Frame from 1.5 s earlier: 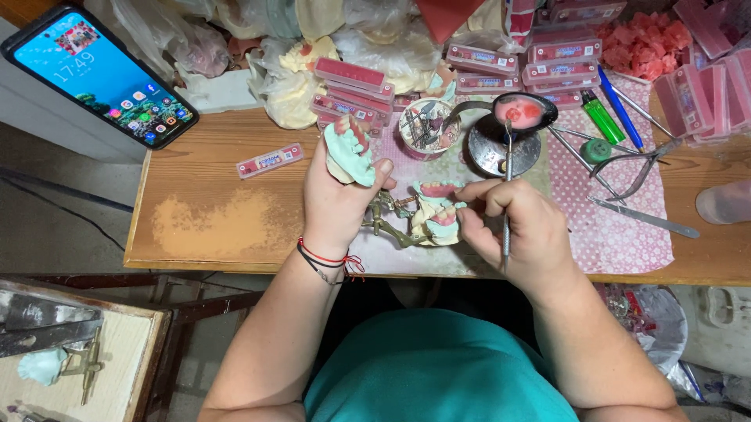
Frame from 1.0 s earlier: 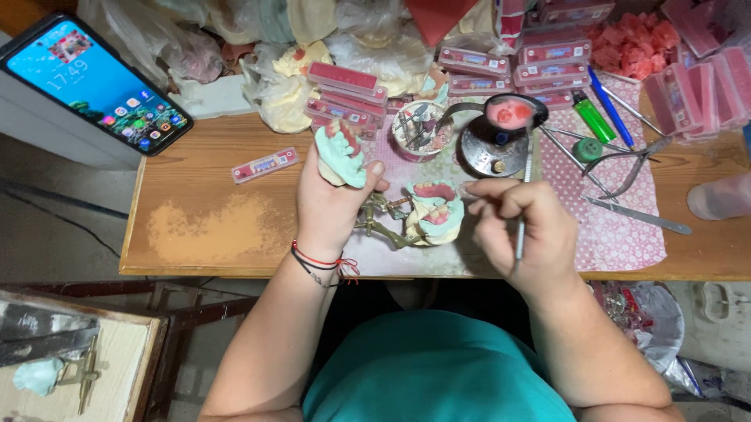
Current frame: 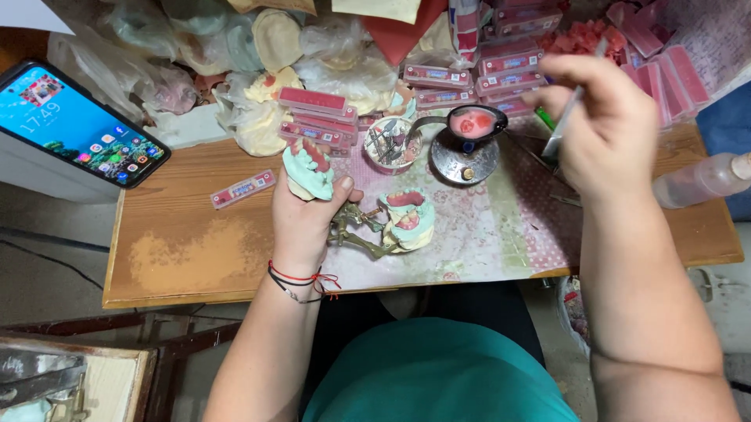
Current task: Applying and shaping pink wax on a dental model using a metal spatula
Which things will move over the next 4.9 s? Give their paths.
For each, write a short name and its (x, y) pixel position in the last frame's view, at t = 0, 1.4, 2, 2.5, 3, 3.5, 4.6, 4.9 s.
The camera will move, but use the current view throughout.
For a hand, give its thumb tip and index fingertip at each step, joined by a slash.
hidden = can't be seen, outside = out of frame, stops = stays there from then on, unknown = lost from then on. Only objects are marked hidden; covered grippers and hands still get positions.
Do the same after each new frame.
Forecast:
metal wax spatula: (574, 102) (536, 166) (540, 167) (539, 166) (544, 165) (542, 163) stops
right hand: (544, 92)/(554, 72) (538, 158)/(519, 151) (548, 157)/(525, 150) (552, 156)/(526, 150) (553, 156)/(527, 151) stops

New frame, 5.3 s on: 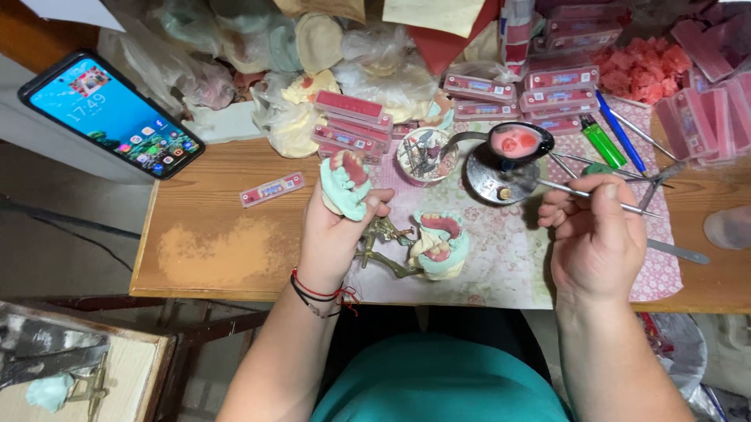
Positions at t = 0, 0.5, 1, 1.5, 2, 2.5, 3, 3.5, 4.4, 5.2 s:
metal wax spatula: (591, 197) (593, 186) (587, 187) (589, 187) (593, 188) (589, 212) (508, 275) (515, 276) (595, 177) (522, 256)
left hand: (376, 199)/(357, 163) (376, 200)/(356, 164) (372, 201)/(353, 160) (376, 200)/(358, 165) (377, 201)/(359, 163) (374, 197)/(355, 166) (373, 195)/(356, 175) (372, 194)/(354, 167) (371, 193)/(356, 172) (371, 197)/(360, 181)
right hand: (608, 186)/(582, 186) (610, 177)/(589, 173) (608, 181)/(587, 176) (611, 182)/(589, 177) (612, 182)/(589, 179) (609, 206)/(584, 203) (516, 280)/(498, 270) (521, 280)/(505, 272) (613, 167)/(587, 166) (527, 255)/(505, 247)

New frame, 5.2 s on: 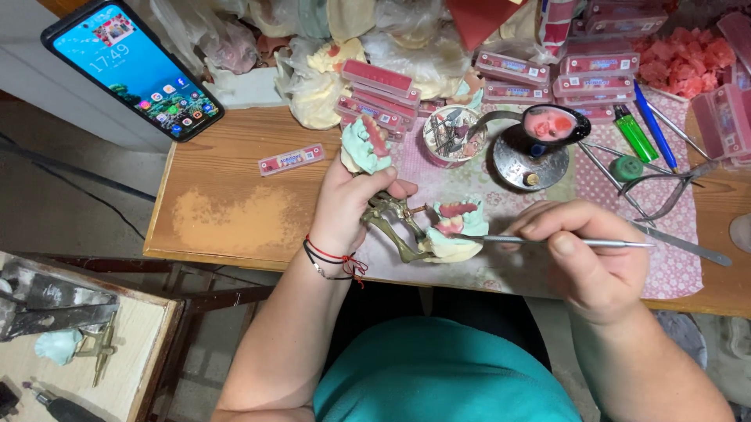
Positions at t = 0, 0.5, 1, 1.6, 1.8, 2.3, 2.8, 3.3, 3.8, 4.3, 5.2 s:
metal wax spatula: (552, 240) (568, 228) (572, 244) (638, 169) (636, 168) (643, 203) (534, 278) (535, 289) (551, 285) (580, 252) (571, 246)
left hand: (394, 172)/(383, 155) (395, 174)/(385, 155) (394, 173)/(383, 148) (393, 183)/(388, 179) (396, 192)/(393, 192) (387, 189)/(386, 192) (386, 187)/(385, 192) (384, 187)/(384, 194) (385, 190)/(387, 199) stops
right hand: (558, 239)/(534, 231) (564, 231)/(549, 222) (562, 244)/(548, 235) (663, 156)/(625, 152) (663, 155)/(622, 151) (656, 191)/(620, 182) (536, 289)/(518, 260) (531, 303)/(517, 271) (552, 297)/(531, 265) (601, 249)/(566, 240) (595, 242)/(564, 238)

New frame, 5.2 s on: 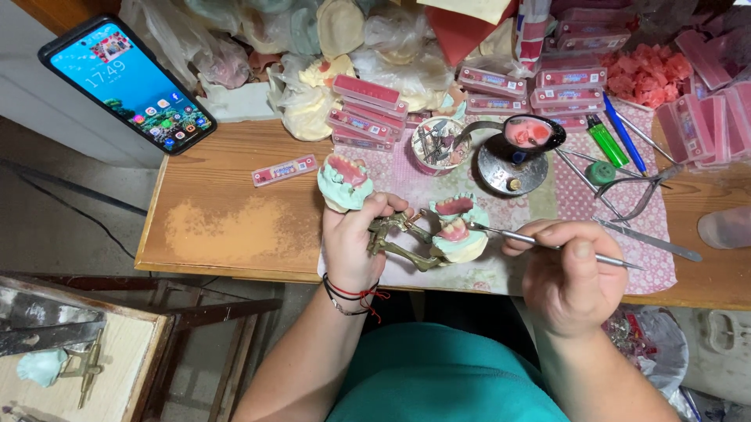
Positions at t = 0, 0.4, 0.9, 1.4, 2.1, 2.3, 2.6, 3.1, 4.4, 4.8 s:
dental models on brass articulator: (400, 222) (398, 222) (400, 223) (387, 225) (399, 201) (396, 202) (396, 205) (397, 205) (400, 214) (423, 236)
metal wax spatula: (555, 246) (648, 167) (632, 180) (634, 168) (622, 174) (574, 222) (521, 243) (513, 260) (503, 241) (516, 230)
left hand: (382, 196)/(383, 210) (381, 197)/(380, 207) (384, 199)/(386, 209) (376, 197)/(364, 193) (394, 167)/(351, 123) (394, 174)/(350, 130) (393, 177)/(350, 131) (397, 180)/(356, 134) (391, 179)/(388, 191) (414, 207)/(426, 171)
right hand: (577, 241)/(548, 238) (669, 154)/(636, 154) (642, 166)/(624, 171) (656, 157)/(624, 156) (647, 165)/(614, 163) (598, 212)/(564, 211) (527, 247)/(507, 236) (511, 266)/(493, 252) (465, 290)/(508, 250) (444, 287)/(508, 252)

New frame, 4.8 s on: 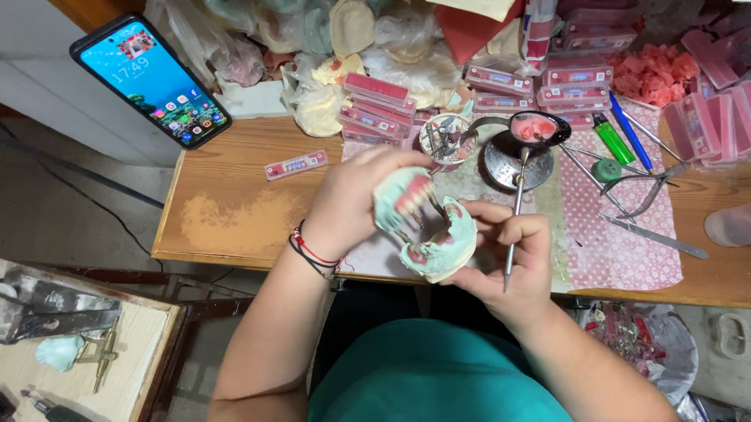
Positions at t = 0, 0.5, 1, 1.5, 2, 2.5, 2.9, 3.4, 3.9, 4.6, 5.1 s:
metal wax spatula: (515, 218) (519, 244) (544, 250) (636, 181) (612, 169) (602, 200) (529, 251) (524, 267) (529, 260) (607, 227) (610, 159)
left hand: (416, 195)/(428, 160) (412, 195)/(430, 174) (417, 274)/(421, 180) (435, 279)/(403, 185) (440, 272)/(405, 183) (438, 270)/(400, 182) (439, 270)/(400, 182) (440, 272)/(400, 183) (436, 269)/(400, 182) (434, 277)/(404, 188) (430, 284)/(406, 188)
right hand: (444, 273)/(507, 239) (440, 277)/(499, 260) (446, 267)/(497, 272) (634, 175)/(624, 154) (608, 166)/(595, 155) (613, 201)/(583, 196) (536, 255)/(514, 240) (521, 271)/(501, 259) (522, 261)/(505, 253) (578, 220)/(565, 219) (627, 148)/(605, 151)

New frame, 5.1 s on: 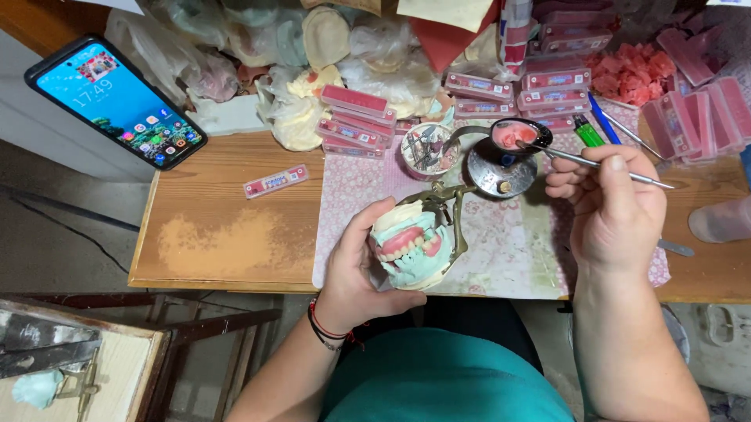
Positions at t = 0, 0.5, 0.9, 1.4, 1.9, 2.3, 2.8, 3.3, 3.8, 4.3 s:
metal wax spatula: (596, 165) (555, 225) (529, 254) (539, 235) (539, 227) (611, 167) (591, 173) (541, 260) (521, 295) (512, 313)
left hand: (421, 303)/(392, 204) (417, 306)/(394, 204) (417, 309)/(397, 207) (416, 309)/(397, 208) (418, 311)/(399, 211) (418, 308)/(377, 215) (427, 303)/(367, 212) (435, 299)/(379, 224) (439, 295)/(388, 233) (439, 296)/(386, 231)
right hand: (613, 154)/(591, 157) (569, 218)/(542, 219) (532, 255)/(513, 250) (528, 237)/(516, 234) (530, 228)/(520, 226) (628, 153)/(600, 152) (603, 165)/(583, 160) (557, 264)/(531, 250) (521, 294)/(501, 282) (506, 315)/(490, 297)

